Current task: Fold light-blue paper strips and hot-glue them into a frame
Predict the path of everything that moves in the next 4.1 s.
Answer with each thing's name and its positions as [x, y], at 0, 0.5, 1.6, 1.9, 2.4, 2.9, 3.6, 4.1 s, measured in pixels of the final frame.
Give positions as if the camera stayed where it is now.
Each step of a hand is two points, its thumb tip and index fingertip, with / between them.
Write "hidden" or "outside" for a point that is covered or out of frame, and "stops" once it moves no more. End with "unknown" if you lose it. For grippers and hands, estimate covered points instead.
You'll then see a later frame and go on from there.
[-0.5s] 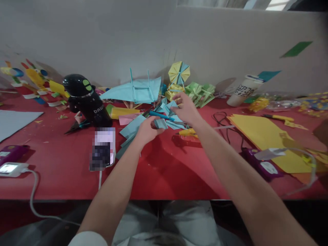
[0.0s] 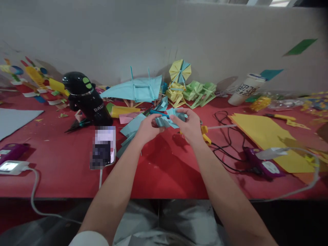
stack of folded light-blue paper: [162, 122] [163, 122] [165, 123] [166, 123] [167, 123] [167, 120] [168, 124] [169, 124]
folded light-blue paper piece: [180, 118] [175, 116] [174, 121] [173, 121] [171, 121] [169, 120] [170, 124] [171, 124]
left hand: [164, 129]/[163, 117] [166, 129]/[164, 116] [169, 132]/[169, 116] [171, 133]/[169, 114] [170, 134]/[169, 115] [168, 127]/[168, 115] [155, 131]/[165, 118] [163, 128]/[167, 121]
right hand: [170, 115]/[175, 112] [172, 117]/[179, 107] [170, 120]/[178, 114] [169, 120]/[177, 115] [168, 122]/[174, 115] [168, 122]/[169, 116] [165, 128]/[163, 123] [167, 126]/[165, 123]

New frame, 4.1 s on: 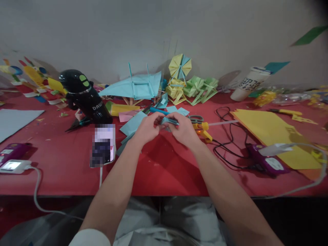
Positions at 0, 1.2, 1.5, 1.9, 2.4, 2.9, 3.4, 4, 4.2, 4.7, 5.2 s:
yellow hot glue gun: [202, 128] [202, 128] [202, 128] [202, 128] [202, 128] [202, 128] [194, 122] [189, 120] [188, 121] stops
stack of folded light-blue paper: [169, 121] [169, 120] [169, 120] [169, 120] [164, 119] [161, 120] [160, 120] [165, 124] stops
folded light-blue paper piece: [170, 121] [171, 119] [170, 119] [170, 120] [164, 118] hidden hidden hidden hidden hidden hidden
left hand: [163, 126]/[167, 118] [170, 127]/[172, 115] [170, 127]/[172, 112] [170, 129]/[171, 113] [164, 125]/[164, 113] [163, 125]/[161, 113] [162, 126]/[159, 114] [167, 129]/[166, 118] stops
right hand: [166, 123]/[165, 120] [166, 118]/[172, 111] [166, 118]/[172, 111] [166, 117]/[172, 111] [164, 125]/[166, 126] [206, 149]/[215, 152] [192, 128]/[193, 126] [184, 127]/[184, 123] stops

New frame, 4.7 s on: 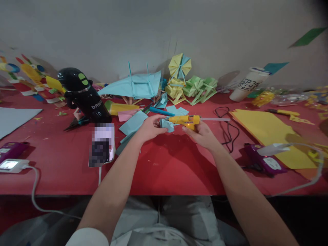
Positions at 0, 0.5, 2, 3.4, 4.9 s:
yellow hot glue gun: [187, 121] [186, 122] [198, 130] hidden [202, 129]
stack of folded light-blue paper: [167, 125] [165, 124] [162, 121] [159, 121] [159, 119]
folded light-blue paper piece: [162, 101] [162, 101] [162, 101] [162, 101] [172, 118]
left hand: [168, 130]/[168, 118] [167, 130]/[166, 118] [164, 126]/[161, 115] [160, 126]/[160, 116] [162, 125]/[159, 114]
right hand: [182, 127]/[182, 124] [182, 128]/[183, 124] [195, 137]/[194, 132] [162, 102]/[164, 102] [169, 116]/[168, 111]

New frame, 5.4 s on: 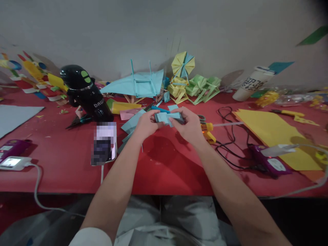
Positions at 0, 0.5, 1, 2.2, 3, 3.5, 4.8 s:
stack of folded light-blue paper: [161, 118] [162, 118] [164, 119] [164, 118] [168, 118] [172, 121] [173, 119]
folded light-blue paper piece: [175, 117] [177, 116] [171, 118] [168, 117] [171, 118] [174, 120] [175, 118]
left hand: [164, 125]/[161, 112] [165, 125]/[163, 113] [166, 126]/[165, 113] [166, 126]/[165, 111] [162, 126]/[165, 110] [167, 127]/[168, 116] [171, 125]/[174, 113]
right hand: [170, 119]/[171, 114] [174, 115]/[169, 111] [174, 120]/[164, 114] [170, 126]/[159, 116] [165, 122]/[167, 110] [167, 122]/[168, 121] [169, 116]/[173, 111]

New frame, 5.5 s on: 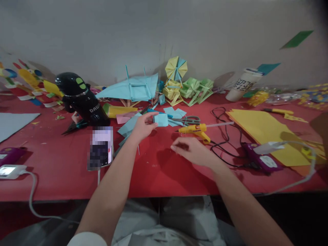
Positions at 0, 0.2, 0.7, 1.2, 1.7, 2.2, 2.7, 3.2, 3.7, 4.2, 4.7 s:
yellow hot glue gun: [195, 130] [195, 130] [190, 127] [184, 119] [182, 121] [182, 121] [182, 122] [183, 123] [184, 123] [199, 127] [204, 130]
left hand: [158, 124]/[160, 114] [158, 125]/[160, 114] [160, 126]/[159, 117] [162, 128]/[162, 118] [163, 129]/[164, 119] [163, 129]/[163, 119] [162, 129]/[162, 118] [163, 129]/[163, 119] [163, 128]/[162, 118] [161, 127]/[159, 118] [159, 127]/[158, 118]
right hand: [173, 146]/[174, 150] [192, 148]/[203, 156] [189, 133]/[192, 130] [180, 125]/[181, 121] [178, 126]/[179, 122] [178, 126]/[179, 122] [178, 127]/[178, 123] [179, 128]/[179, 125] [180, 129]/[182, 127] [194, 135]/[196, 131] [202, 149]/[212, 156]

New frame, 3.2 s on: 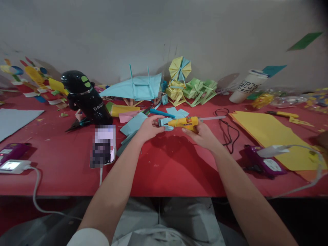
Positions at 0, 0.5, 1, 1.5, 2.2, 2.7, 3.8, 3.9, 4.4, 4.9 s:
yellow hot glue gun: [186, 123] [187, 123] [202, 128] [207, 131] stops
folded light-blue paper piece: [165, 100] [165, 100] [165, 100] [165, 100] [163, 102] [168, 102] [178, 117] [178, 117] [176, 119] [174, 120]
left hand: [166, 129]/[165, 119] [166, 128]/[164, 118] [163, 127]/[162, 117] [162, 126]/[160, 117] [160, 128]/[160, 118] [161, 128]/[161, 118] [164, 125]/[164, 114] [164, 125]/[164, 114] [166, 127]/[167, 116] [166, 128]/[169, 113]
right hand: [182, 128]/[182, 125] [183, 129]/[184, 127] [196, 136]/[198, 132] [205, 150]/[214, 157] [167, 105]/[163, 103] [171, 100]/[168, 99] [172, 119]/[178, 110] [171, 120]/[178, 108] [171, 118]/[177, 112] [170, 119]/[176, 114]

